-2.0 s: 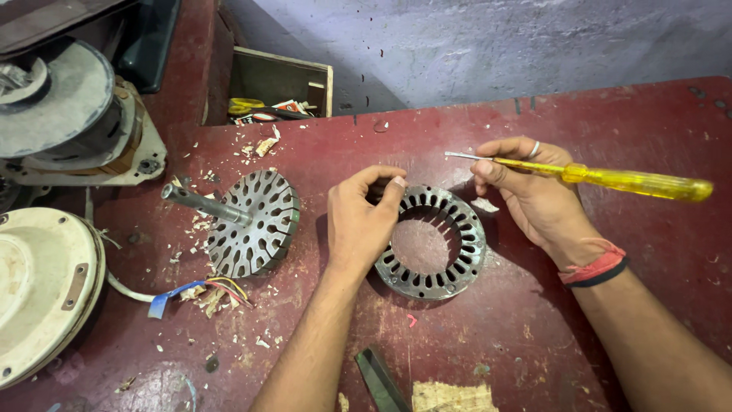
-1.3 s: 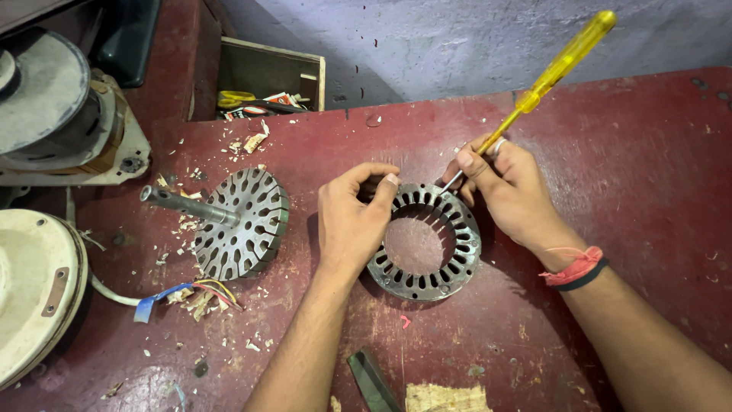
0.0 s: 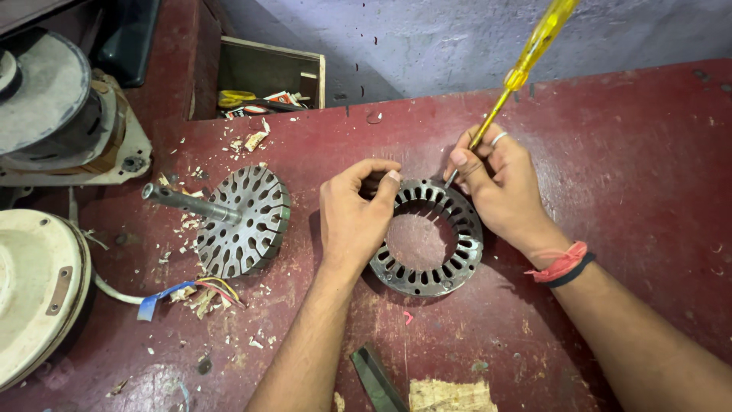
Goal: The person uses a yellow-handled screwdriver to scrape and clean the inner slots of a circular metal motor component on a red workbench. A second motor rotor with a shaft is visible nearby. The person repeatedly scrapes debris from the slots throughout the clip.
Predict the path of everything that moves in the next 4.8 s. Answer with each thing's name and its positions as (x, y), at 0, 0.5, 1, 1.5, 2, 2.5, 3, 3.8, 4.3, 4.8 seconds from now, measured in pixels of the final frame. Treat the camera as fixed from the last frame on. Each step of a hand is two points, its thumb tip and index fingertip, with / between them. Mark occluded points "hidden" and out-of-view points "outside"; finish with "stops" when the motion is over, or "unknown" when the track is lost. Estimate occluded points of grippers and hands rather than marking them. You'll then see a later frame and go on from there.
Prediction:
yellow-handled screwdriver: (516, 79) (507, 80) (508, 82) (513, 83) (515, 87) (521, 93) (533, 96) (532, 100) (519, 101) (518, 100)
right hand: (452, 154)/(457, 157) (454, 154)/(456, 156) (455, 152)/(460, 153) (456, 154)/(459, 155) (455, 157)/(459, 159) (459, 160)/(462, 162) (462, 159)/(466, 158) (460, 161)/(464, 161) (455, 167)/(460, 165) (451, 169)/(455, 170)

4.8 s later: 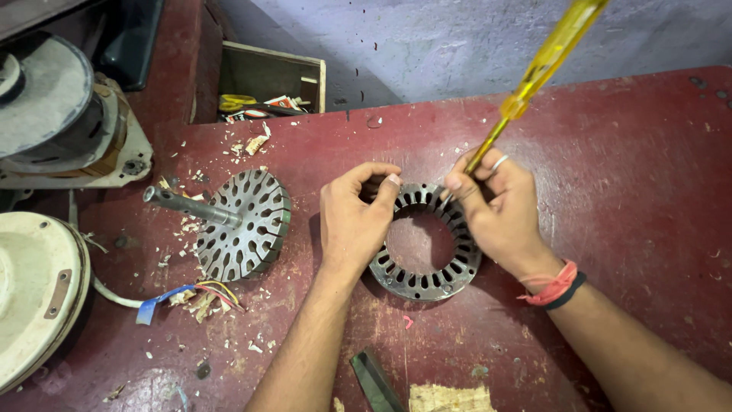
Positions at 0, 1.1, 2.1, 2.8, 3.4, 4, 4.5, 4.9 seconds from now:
yellow-handled screwdriver: (515, 106) (515, 107) (524, 102) (528, 100) (516, 103) (523, 103) (522, 101) (504, 109)

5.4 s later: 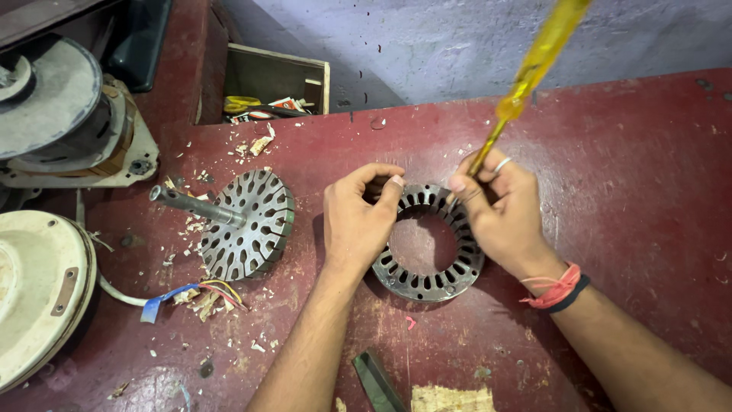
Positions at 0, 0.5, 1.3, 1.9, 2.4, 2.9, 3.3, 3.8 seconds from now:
yellow-handled screwdriver: (510, 108) (533, 103) (540, 101) (535, 100) (541, 98) (539, 98) (516, 105) (537, 102)
right hand: (457, 174)/(460, 175) (460, 170)/(465, 169) (464, 167)/(467, 167) (462, 168)/(466, 167) (463, 168)/(467, 166) (465, 165)/(469, 164) (461, 170)/(464, 170) (466, 165)/(470, 163)

